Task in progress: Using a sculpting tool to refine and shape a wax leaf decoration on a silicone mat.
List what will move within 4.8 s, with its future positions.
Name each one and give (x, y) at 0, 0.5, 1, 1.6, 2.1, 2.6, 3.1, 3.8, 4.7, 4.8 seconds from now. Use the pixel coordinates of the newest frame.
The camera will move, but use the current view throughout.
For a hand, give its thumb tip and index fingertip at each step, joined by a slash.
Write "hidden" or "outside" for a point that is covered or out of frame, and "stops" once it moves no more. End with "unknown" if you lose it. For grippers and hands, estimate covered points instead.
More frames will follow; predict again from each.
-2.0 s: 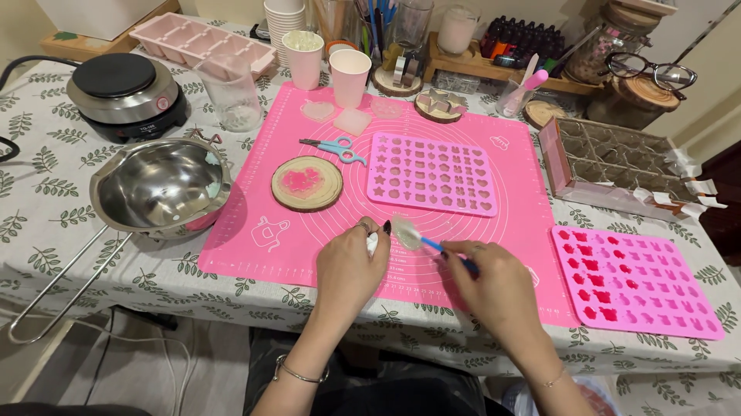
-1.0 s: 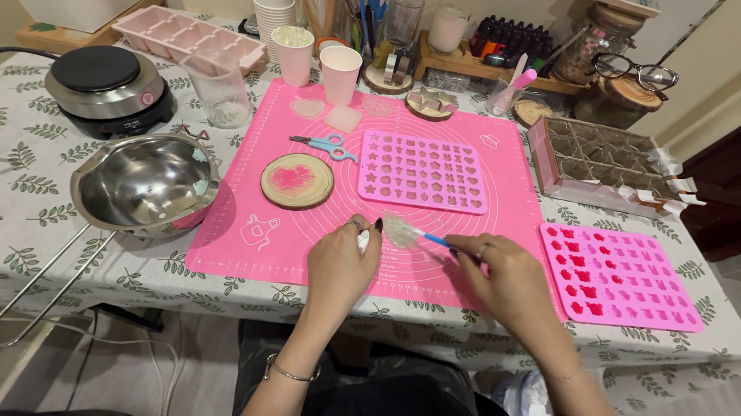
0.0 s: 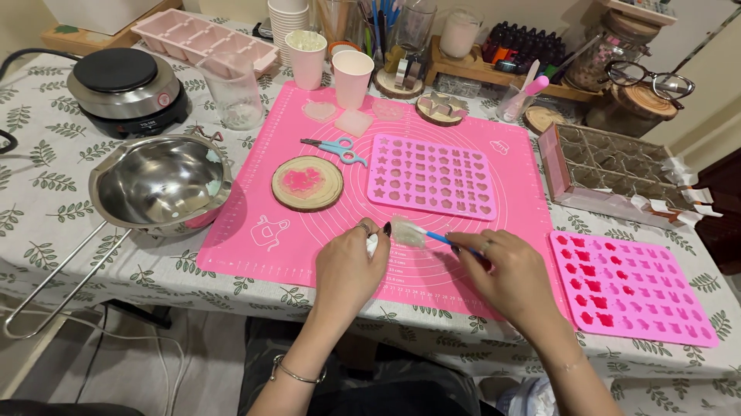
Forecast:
blue-handled sculpting tool: (443, 239) (441, 239) (430, 255) (439, 244) (441, 238) (438, 240) (435, 243) (438, 252) (452, 233) (452, 231)
right hand: (457, 254)/(452, 239) (455, 248)/(451, 235) (443, 267)/(442, 254) (449, 256)/(449, 245) (450, 254)/(448, 240) (449, 255)/(446, 243) (443, 250)/(446, 244) (450, 262)/(452, 254) (467, 242)/(462, 230) (461, 236)/(458, 226)

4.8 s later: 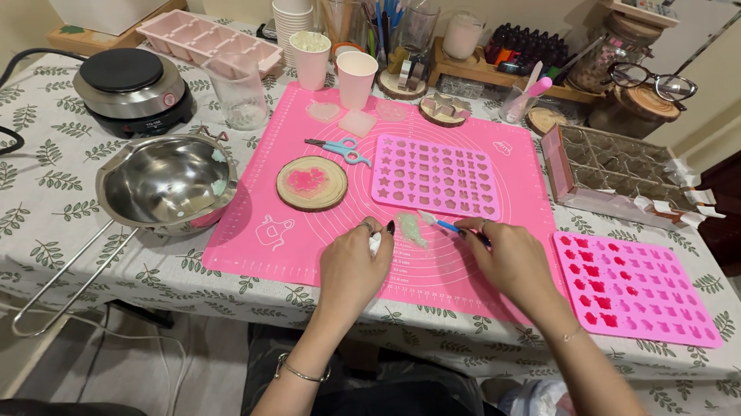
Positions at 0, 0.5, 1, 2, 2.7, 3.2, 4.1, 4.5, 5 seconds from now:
blue-handled sculpting tool: (456, 230) (442, 215) (453, 234) (456, 229) (445, 233) (476, 244) (504, 257) (464, 259) (479, 242)
right hand: (465, 235)/(463, 225) (455, 216)/(442, 206) (479, 238)/(462, 226) (468, 232)/(462, 223) (461, 246)/(452, 231) (492, 250)/(487, 238) (518, 264)/(517, 257) (477, 270)/(476, 258) (489, 249)/(489, 241)

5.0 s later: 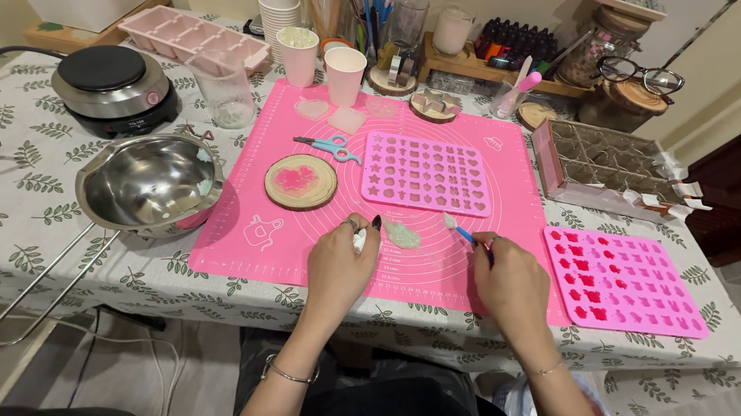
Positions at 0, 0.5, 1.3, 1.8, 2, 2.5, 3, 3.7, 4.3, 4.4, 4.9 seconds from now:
blue-handled sculpting tool: (469, 238) (435, 238) (434, 246) (479, 255) (491, 270) (449, 271) (465, 258) (458, 247) (528, 250) (518, 248) (455, 246)
right hand: (479, 245)/(479, 237) (447, 244)/(445, 237) (449, 259)/(445, 246) (492, 262)/(493, 252) (503, 280)/(504, 270) (464, 281)/(465, 273) (475, 269)/(476, 263) (468, 255)/(469, 249) (537, 253)/(540, 252) (527, 252)/(529, 251) (465, 252)/(468, 246)

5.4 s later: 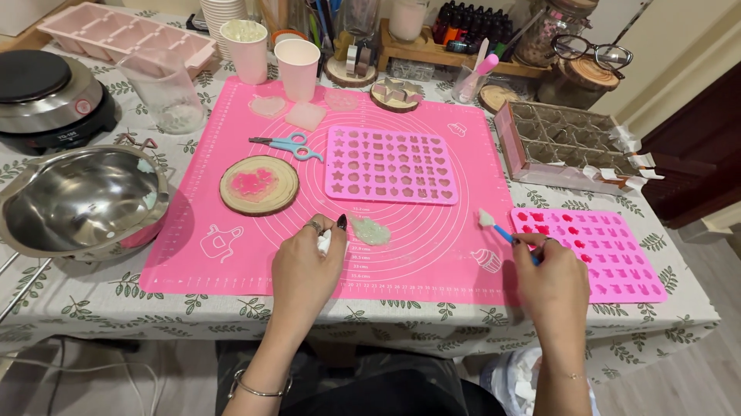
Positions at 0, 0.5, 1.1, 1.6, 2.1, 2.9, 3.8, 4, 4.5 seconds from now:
blue-handled sculpting tool: (508, 237) (438, 251) (486, 275) (490, 270) (436, 269) (415, 280) (402, 247) (399, 244) (391, 249)
right hand: (520, 242)/(524, 239) (448, 258)/(452, 249) (496, 285)/(501, 279) (502, 278)/(506, 273) (444, 278)/(448, 270) (423, 290)/(428, 283) (415, 258)/(412, 244) (411, 257)/(412, 245) (404, 259)/(404, 250)

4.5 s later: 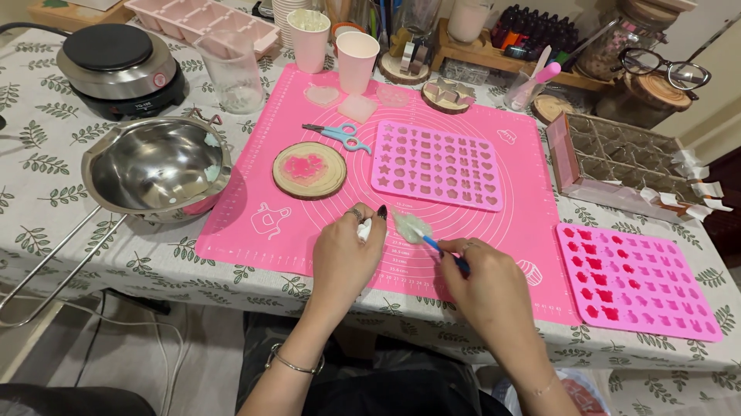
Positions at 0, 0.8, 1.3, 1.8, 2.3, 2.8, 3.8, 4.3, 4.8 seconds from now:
blue-handled sculpting tool: (434, 245) (431, 242) (438, 241) (443, 238) (444, 241) (449, 204) (450, 200) (454, 217) (455, 214)
left hand: (380, 218)/(372, 222) (379, 218)/(373, 223) (380, 218)/(373, 222) (380, 219)/(373, 223) (382, 220)/(375, 224) (372, 215)/(361, 198) (374, 218)/(363, 203) stops
right hand: (446, 257)/(447, 248) (440, 255)/(441, 245) (451, 259)/(447, 244) (458, 256)/(454, 241) (455, 254)/(454, 240) (473, 203)/(463, 196) (471, 196)/(456, 191) (478, 225)/(469, 210) (475, 219)/(468, 210)

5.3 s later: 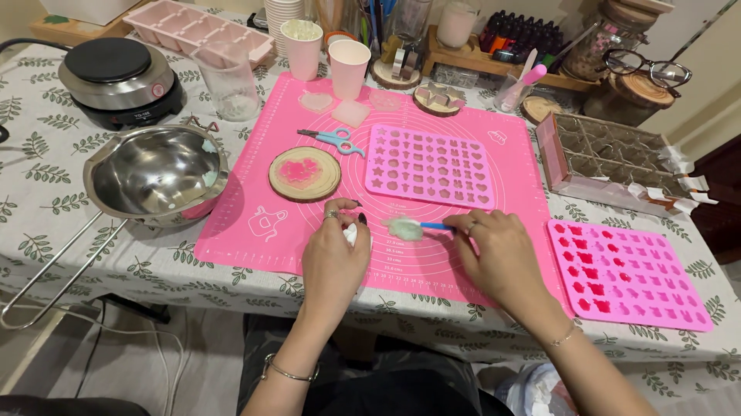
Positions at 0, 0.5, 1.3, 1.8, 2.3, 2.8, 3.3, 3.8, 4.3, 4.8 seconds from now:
blue-handled sculpting tool: (437, 226) (443, 223) (453, 224) (427, 244) (424, 244) (442, 234) (436, 237) (445, 252) (431, 245) (429, 241)
right hand: (458, 237)/(450, 224) (462, 233)/(454, 222) (476, 236)/(469, 225) (435, 258)/(436, 245) (436, 260)/(434, 245) (460, 246)/(454, 235) (451, 246)/(445, 235) (459, 261)/(459, 254) (445, 255)/(442, 242) (445, 259)/(439, 239)

